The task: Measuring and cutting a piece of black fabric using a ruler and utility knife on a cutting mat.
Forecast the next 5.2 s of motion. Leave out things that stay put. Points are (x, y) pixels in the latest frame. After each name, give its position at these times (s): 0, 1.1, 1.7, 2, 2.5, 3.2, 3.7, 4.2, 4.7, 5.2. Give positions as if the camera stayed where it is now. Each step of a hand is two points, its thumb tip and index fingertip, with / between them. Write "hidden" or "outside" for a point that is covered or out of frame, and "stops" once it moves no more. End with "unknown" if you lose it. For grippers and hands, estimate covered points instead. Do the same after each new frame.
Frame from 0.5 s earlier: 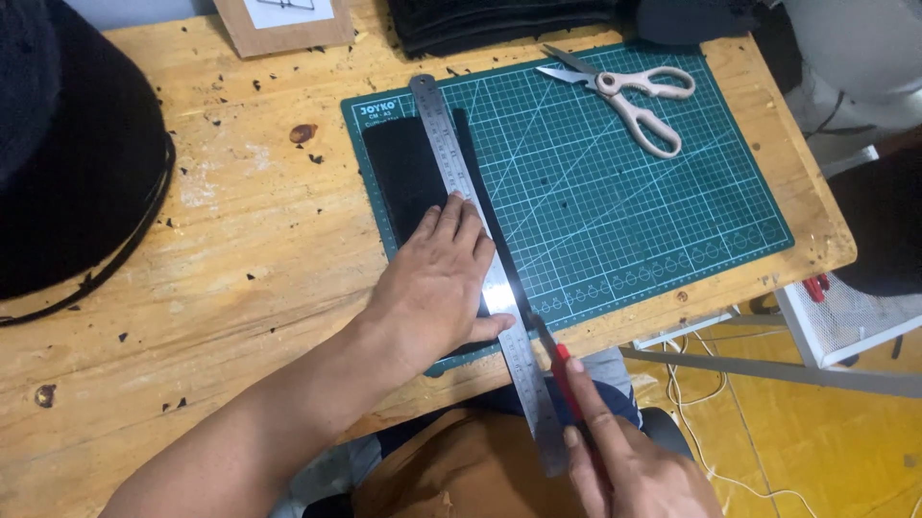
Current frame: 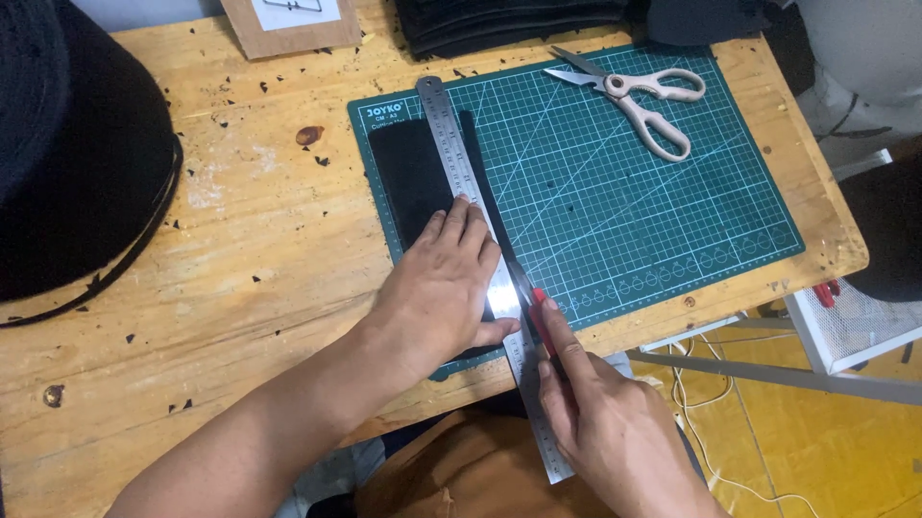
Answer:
red utility knife: (545, 322) (561, 381) (583, 356) (543, 307) (528, 275) (529, 297) (552, 348) (517, 244) (509, 238) (514, 259)
right hand: (543, 376)/(547, 299) (560, 440)/(556, 362) (582, 420)/(589, 336) (539, 355)/(542, 277) (524, 323)/(531, 251) (520, 348)/(528, 272) (551, 408)/(550, 327) (514, 290)/(521, 217) (508, 280)/(510, 212) (515, 311)/(514, 239)

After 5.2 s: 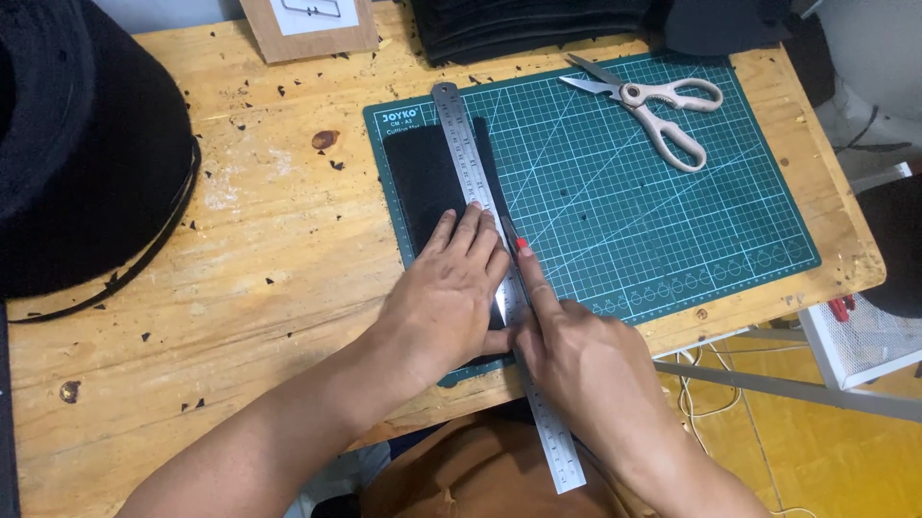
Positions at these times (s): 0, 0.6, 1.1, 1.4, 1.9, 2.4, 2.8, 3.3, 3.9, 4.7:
red utility knife: (526, 270) (542, 262) (514, 235) (513, 235) (518, 252) (539, 300) (662, 241) (675, 175) (692, 180) (692, 180)
thin black fabric strip: (506, 220) (506, 220) (506, 220) (506, 220) (506, 220) (523, 257) (531, 267) (531, 267) (549, 207) hidden
left hand: (535, 341)/(508, 242) (521, 341)/(504, 243) (518, 343)/(508, 238) (519, 343)/(508, 243) (520, 343)/(508, 237) (528, 334)/(507, 239) (528, 335)/(503, 238) (536, 335)/(502, 235) (496, 259)/(492, 215) (454, 174)/(451, 155)
right hand: (526, 321)/(527, 249) (537, 308)/(544, 233) (513, 272)/(517, 203) (512, 273)/(514, 207) (515, 299)/(516, 229) (532, 352)/(536, 277) (649, 281)/(676, 222) (676, 214)/(686, 160) (571, 231)/(562, 220) (649, 259)/(633, 256)

